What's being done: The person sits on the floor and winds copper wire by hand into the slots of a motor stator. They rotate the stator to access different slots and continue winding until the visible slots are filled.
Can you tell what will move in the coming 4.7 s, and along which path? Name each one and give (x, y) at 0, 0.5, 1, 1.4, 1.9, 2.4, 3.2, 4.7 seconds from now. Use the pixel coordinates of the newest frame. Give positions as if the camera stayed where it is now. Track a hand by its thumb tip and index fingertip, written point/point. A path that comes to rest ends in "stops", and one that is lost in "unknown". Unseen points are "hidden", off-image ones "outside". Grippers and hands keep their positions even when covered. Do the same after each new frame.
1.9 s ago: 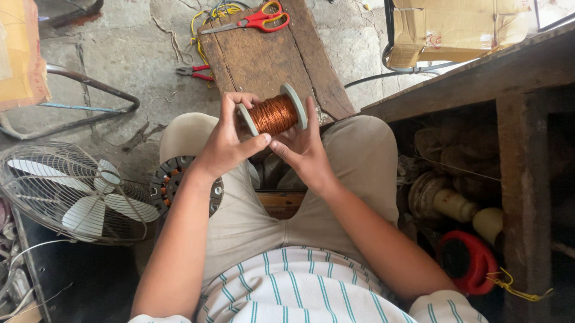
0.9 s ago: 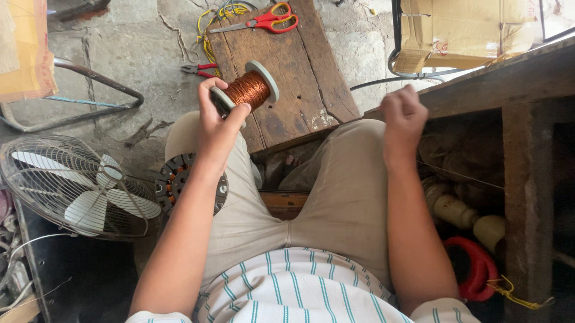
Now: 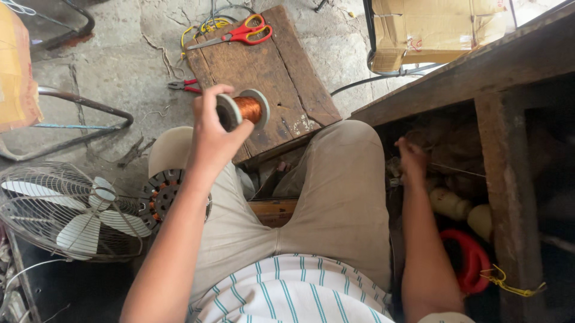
grey spool of copper wire: (243, 109) (295, 44) (288, 48) stops
round slotted motor stator: (171, 200) (171, 200) (171, 200) (171, 200) (160, 219) (169, 208) (250, 126) (253, 123)
left hand: (247, 122)/(227, 88) (301, 60)/(298, 14) (309, 71)/(285, 1) (143, 195)/(130, 176) (176, 233)/(163, 204) (184, 215)/(166, 195) (253, 144)/(251, 129) (260, 144)/(262, 129)
right hand: (400, 137)/(396, 143) (385, 174)/(376, 177) (412, 179)/(394, 174) (410, 177)/(417, 174) (210, 236)/(212, 222) (219, 229)/(221, 224) (274, 165)/(269, 168) (291, 139)/(284, 145)

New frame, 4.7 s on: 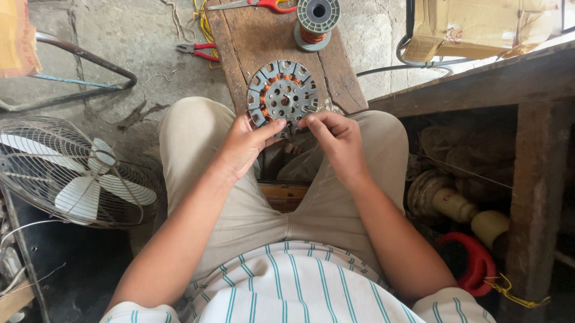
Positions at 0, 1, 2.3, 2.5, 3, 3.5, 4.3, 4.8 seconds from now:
round slotted motor stator: (282, 98) (261, 93) (287, 103) (275, 95) (280, 98) (269, 96) (287, 109) (269, 97)
left hand: (281, 122)/(283, 107) (272, 116)/(264, 94) (286, 121)/(287, 112) (278, 115)/(273, 97) (284, 121)/(281, 103) (278, 120)/(272, 98) (288, 129)/(287, 117) (279, 118)/(274, 103)
right hand: (312, 121)/(303, 126) (306, 128)/(304, 135) (285, 141)/(287, 154) (282, 141)/(283, 156) (312, 121)/(297, 121) (307, 126)/(301, 137) (285, 145)/(288, 151) (283, 150)/(279, 153)

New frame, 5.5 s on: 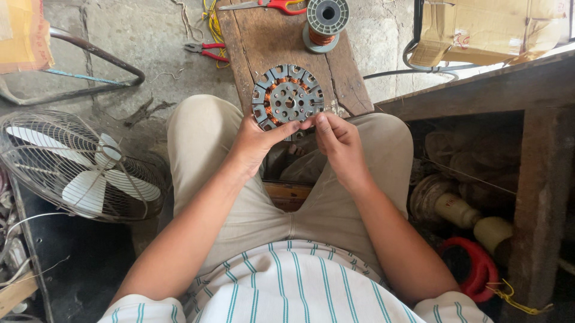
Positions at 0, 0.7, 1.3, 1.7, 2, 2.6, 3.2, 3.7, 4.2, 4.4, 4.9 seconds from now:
round slotted motor stator: (287, 101) (276, 96) (292, 96) (292, 96) (291, 96) (295, 96) (274, 89) (298, 102) (289, 93) (289, 95) (294, 94)
left hand: (296, 125)/(292, 104) (285, 120)/(278, 100) (290, 119)/(293, 112) (289, 118)/(289, 104) (291, 118)/(289, 100) (296, 129)/(294, 107) (280, 112)/(278, 97) (296, 123)/(299, 109) (289, 114)/(289, 104) (290, 114)/(292, 107) (295, 119)/(294, 108)
right hand: (321, 116)/(304, 127) (302, 134)/(300, 151) (296, 129)/(289, 141) (291, 147)/(290, 147) (300, 144)/(298, 147) (323, 115)/(309, 128) (304, 133)/(302, 147) (299, 137)/(299, 135) (294, 147)/(289, 148) (299, 144)/(293, 141) (308, 133)/(301, 145)

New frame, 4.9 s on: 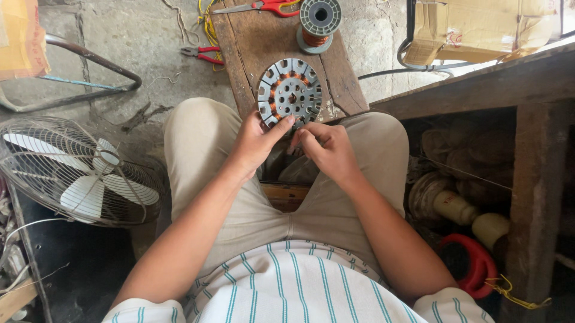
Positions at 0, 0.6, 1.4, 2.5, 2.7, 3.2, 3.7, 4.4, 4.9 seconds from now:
round slotted motor stator: (289, 95) (296, 101) (289, 102) (278, 102) (279, 104) (277, 100) (266, 94) (282, 95) (284, 98)
left hand: (291, 119)/(290, 108) (293, 123)/(290, 107) (295, 128)/(290, 111) (284, 126)/(279, 102) (286, 126)/(282, 102) (283, 123)/(279, 102) (272, 115)/(271, 101) (281, 116)/(283, 110) (285, 119)/(290, 109)
right hand: (304, 133)/(297, 145) (316, 119)/(307, 131) (308, 119)/(308, 119) (414, 93)/(414, 91) (381, 121)/(368, 93) (300, 127)/(307, 123) (288, 136)/(294, 143) (285, 138)/(280, 145) (307, 124)/(295, 125)

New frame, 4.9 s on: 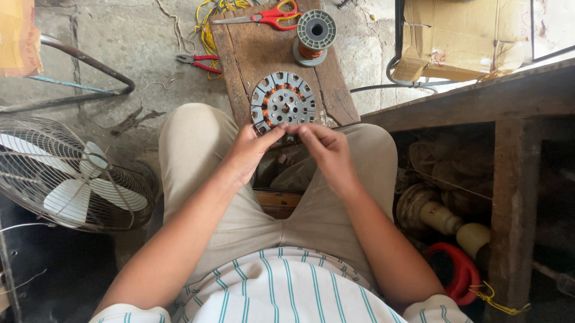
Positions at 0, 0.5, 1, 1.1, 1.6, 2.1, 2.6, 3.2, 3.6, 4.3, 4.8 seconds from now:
round slotted motor stator: (283, 106) (274, 101) (281, 106) (288, 110) (285, 103) (288, 106) (282, 104) (281, 104) (287, 106) (270, 102) (290, 112)
left hand: (284, 126)/(288, 117) (280, 125)/(271, 103) (283, 127)/(282, 116) (288, 130)/(289, 124) (286, 130)/(285, 122) (286, 124)/(289, 118) (278, 118)/(285, 116) (277, 118)/(283, 115) (281, 121)/(285, 115) (274, 122)/(273, 109) (288, 131)/(290, 129)
right hand: (305, 131)/(293, 132) (309, 131)/(300, 137) (291, 137)/(286, 148) (286, 140)/(280, 143) (282, 141)/(281, 163) (297, 137)/(289, 149) (280, 163)/(275, 159) (295, 147)/(288, 145) (308, 122)/(297, 126) (293, 145)/(290, 157) (281, 147)/(282, 163)

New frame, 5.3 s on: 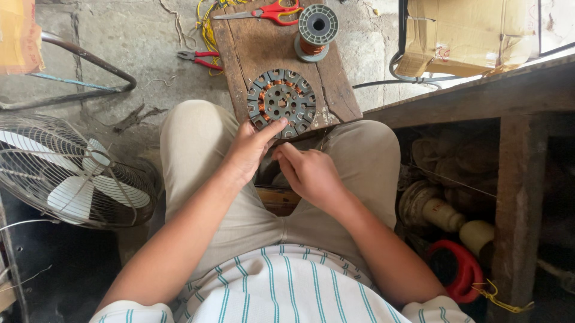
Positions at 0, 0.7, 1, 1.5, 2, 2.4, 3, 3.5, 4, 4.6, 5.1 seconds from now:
left hand: (283, 123)/(283, 112) (285, 125)/(284, 113) (277, 121)/(275, 108) (287, 125)/(289, 123) (285, 124)/(288, 122) (287, 126)/(291, 121) (278, 121)/(276, 108) (281, 123)/(284, 119) (285, 124)/(287, 120) (284, 124)/(286, 116) (282, 123)/(280, 112)
right hand: (280, 160)/(280, 157) (316, 122)/(301, 131) (300, 142)/(292, 152) (288, 140)/(283, 144) (275, 155)/(275, 168) (311, 124)/(296, 134) (305, 138)/(299, 154) (289, 138)/(286, 156) (273, 151)/(278, 174) (312, 120)/(295, 131) (312, 130)/(305, 149)

